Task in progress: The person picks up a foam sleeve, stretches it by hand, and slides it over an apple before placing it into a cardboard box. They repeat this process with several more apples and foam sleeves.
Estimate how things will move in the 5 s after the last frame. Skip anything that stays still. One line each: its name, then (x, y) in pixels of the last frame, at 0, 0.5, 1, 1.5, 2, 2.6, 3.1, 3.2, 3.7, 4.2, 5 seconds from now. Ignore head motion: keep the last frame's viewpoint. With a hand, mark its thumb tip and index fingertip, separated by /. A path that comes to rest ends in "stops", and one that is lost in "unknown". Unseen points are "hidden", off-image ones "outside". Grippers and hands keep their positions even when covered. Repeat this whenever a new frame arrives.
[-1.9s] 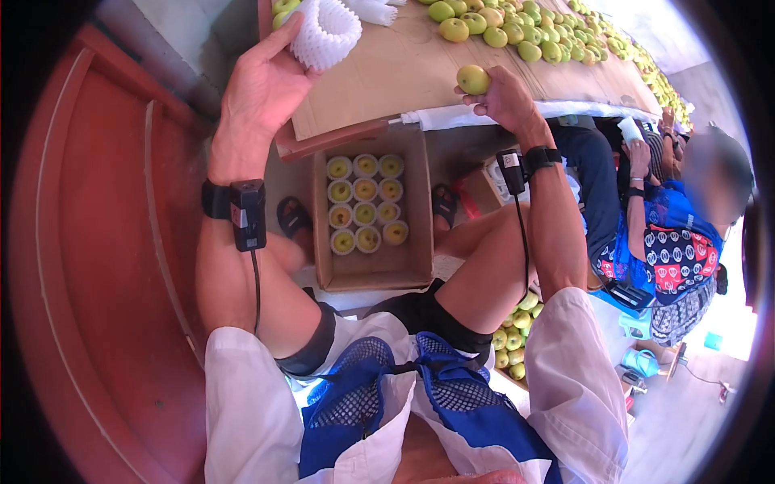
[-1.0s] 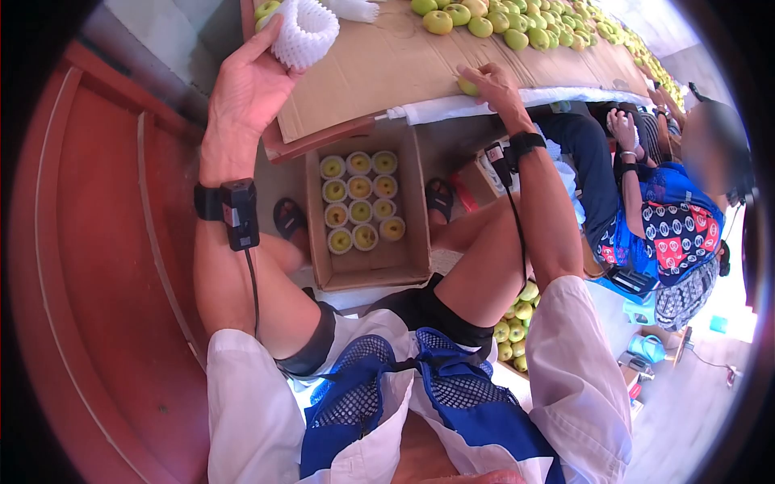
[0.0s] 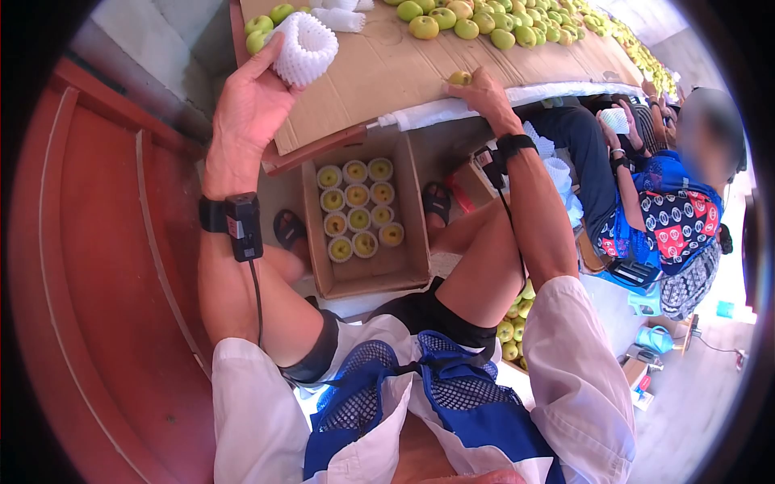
yellow-green apple: (460, 80) (460, 87) (466, 83) (476, 79) (475, 82) (465, 76) (430, 59) (420, 54) (382, 43) (365, 40) (371, 38)
white foam net sleeve: (304, 50) (313, 50) (413, 67) (475, 69) (471, 79) (462, 79) (430, 64) (419, 59) (381, 49) (366, 49) (370, 46)
left hand: (272, 37)/(288, 23) (281, 39)/(296, 21) (388, 49)/(409, 45) (460, 54)/(472, 55) (458, 65)/(459, 66) (448, 63)/(449, 65) (404, 51)/(406, 51) (391, 47)/(395, 47) (347, 40)/(356, 39) (330, 41)/(343, 40) (333, 35)/(349, 36)
right hand: (445, 88)/(471, 84) (465, 66)/(478, 86) (444, 36)/(410, 62) (500, 51)/(477, 51) (484, 66)/(481, 72) (480, 61)/(474, 74) (451, 37)/(443, 49) (442, 32)/(434, 42) (405, 11)/(396, 20) (392, 14)/(378, 22) (393, 7)/(380, 13)

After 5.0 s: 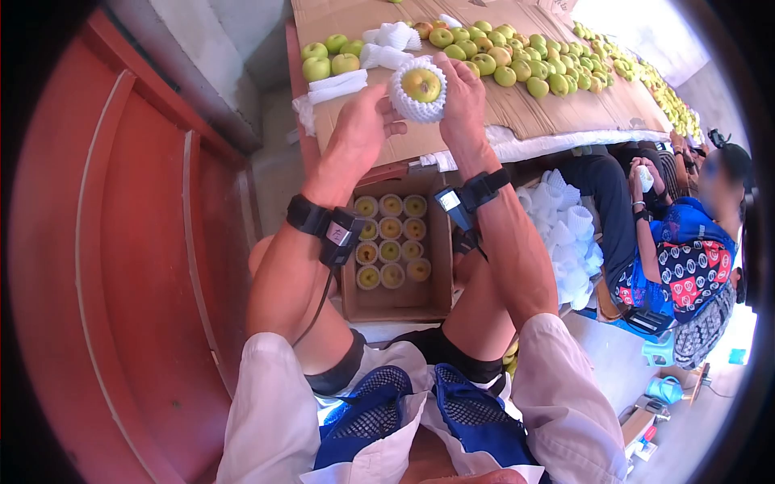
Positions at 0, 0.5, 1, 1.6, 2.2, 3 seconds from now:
yellow-green apple: (420, 85) (421, 97) (430, 96) (436, 104) (431, 95) (421, 89)
white foam net sleeve: (419, 92) (421, 102) (430, 101) (435, 106) (431, 100) (418, 94)
left hand: (387, 79)/(400, 81) (409, 83)/(415, 84) (413, 82)/(422, 78) (424, 95)/(428, 81) (417, 92)/(414, 76) (412, 91)/(413, 78)
right hand: (441, 57)/(429, 61) (433, 61)/(423, 68) (450, 53)/(437, 53) (455, 57)/(440, 58) (458, 56)/(444, 56) (459, 69)/(443, 68)

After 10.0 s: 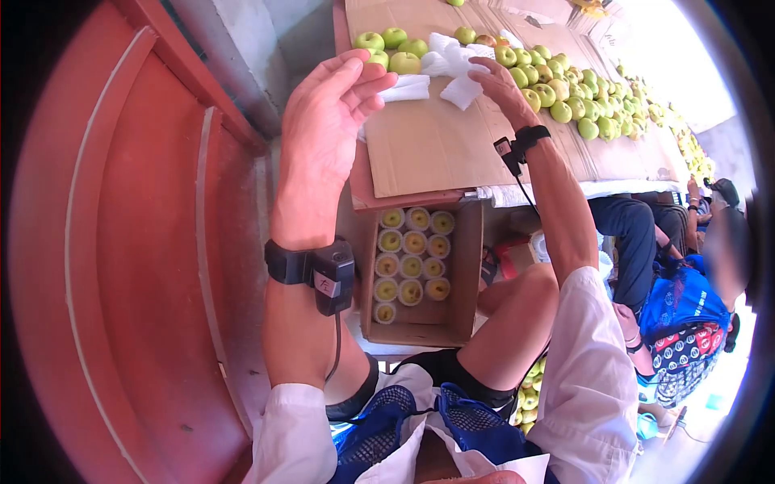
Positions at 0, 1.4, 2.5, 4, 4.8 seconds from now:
white foam net sleeve: (461, 91) (468, 97) (488, 106) (497, 130) (506, 134)
left hand: (358, 60)/(365, 56) (450, 95)/(447, 87) (471, 102)/(478, 100) (483, 120)/(484, 114) (502, 147)/(498, 131)
right hand: (467, 76)/(469, 62) (490, 114)/(492, 76) (491, 132)/(504, 114) (531, 129)/(516, 123) (537, 121)/(527, 114)

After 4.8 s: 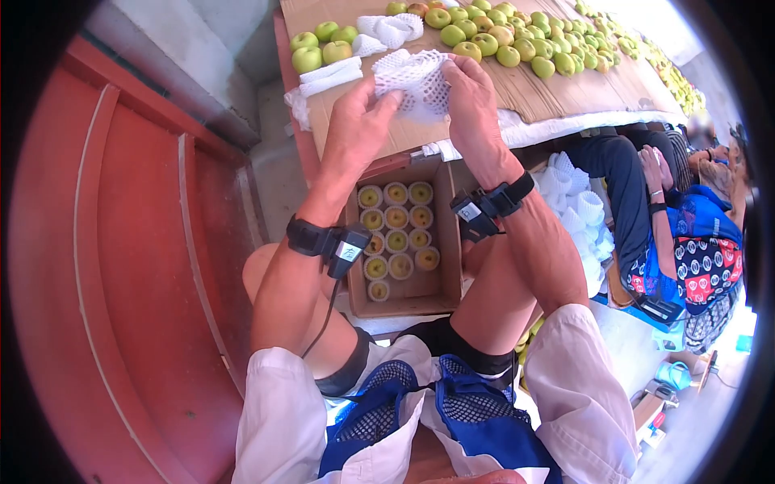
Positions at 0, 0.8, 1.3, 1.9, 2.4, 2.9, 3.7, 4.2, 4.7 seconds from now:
white foam net sleeve: (412, 83) (370, 87) (366, 99) (375, 95) (383, 95) (384, 95) (371, 98) (337, 107) (288, 106)
left hand: (403, 95)/(402, 83) (337, 70)/(335, 71) (336, 68)/(338, 72) (370, 73)/(378, 62) (362, 76)/(365, 65) (373, 78)/(375, 69) (360, 70)/(376, 64) (320, 60)/(335, 68) (272, 58)/(285, 65)
right hand: (443, 62)/(435, 60) (408, 71)/(418, 58) (383, 109)/(384, 79) (383, 102)/(375, 92) (390, 110)/(386, 99) (396, 91)/(408, 83) (378, 104)/(370, 108) (377, 129)/(372, 137) (422, 53)/(424, 54)

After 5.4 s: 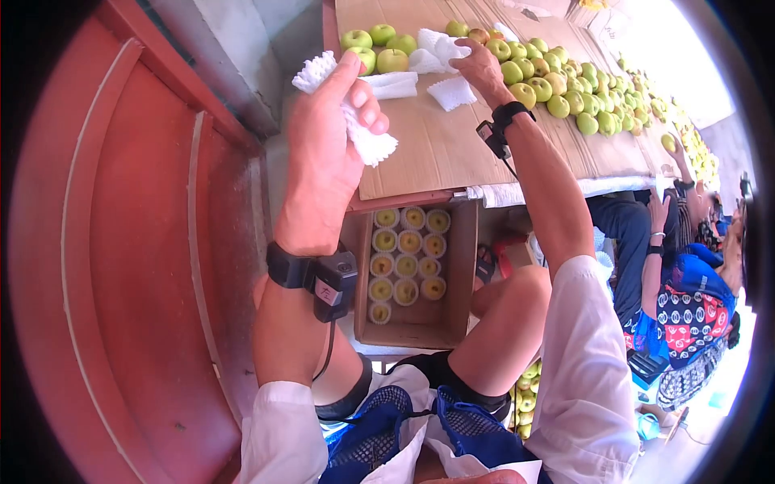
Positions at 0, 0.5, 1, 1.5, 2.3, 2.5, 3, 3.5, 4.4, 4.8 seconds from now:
white foam net sleeve: (351, 115) (351, 111) (356, 118) (393, 133) (398, 140) (401, 139) (415, 162) (388, 127) (395, 139) (390, 136)
white foam net sleeve: (452, 93) (445, 91) (457, 78) (460, 104) (464, 114) (464, 110) (482, 139) (434, 100) (452, 128) (457, 138)
left hand: (349, 55)/(361, 71) (348, 52)/(357, 66) (375, 70)/(376, 74) (444, 103)/(436, 99) (412, 94)/(416, 83) (415, 97)/(422, 84) (446, 118)/(453, 97) (416, 103)/(412, 85) (419, 105)/(419, 86) (405, 97)/(406, 78)
right hand: (458, 60)/(461, 43) (461, 85)/(452, 69) (476, 78)/(469, 82) (489, 95)/(471, 95) (510, 107)/(485, 98) (507, 111)/(479, 104) (480, 122)/(464, 119) (437, 125)/(447, 113) (464, 121)/(453, 122) (461, 130)/(451, 135)

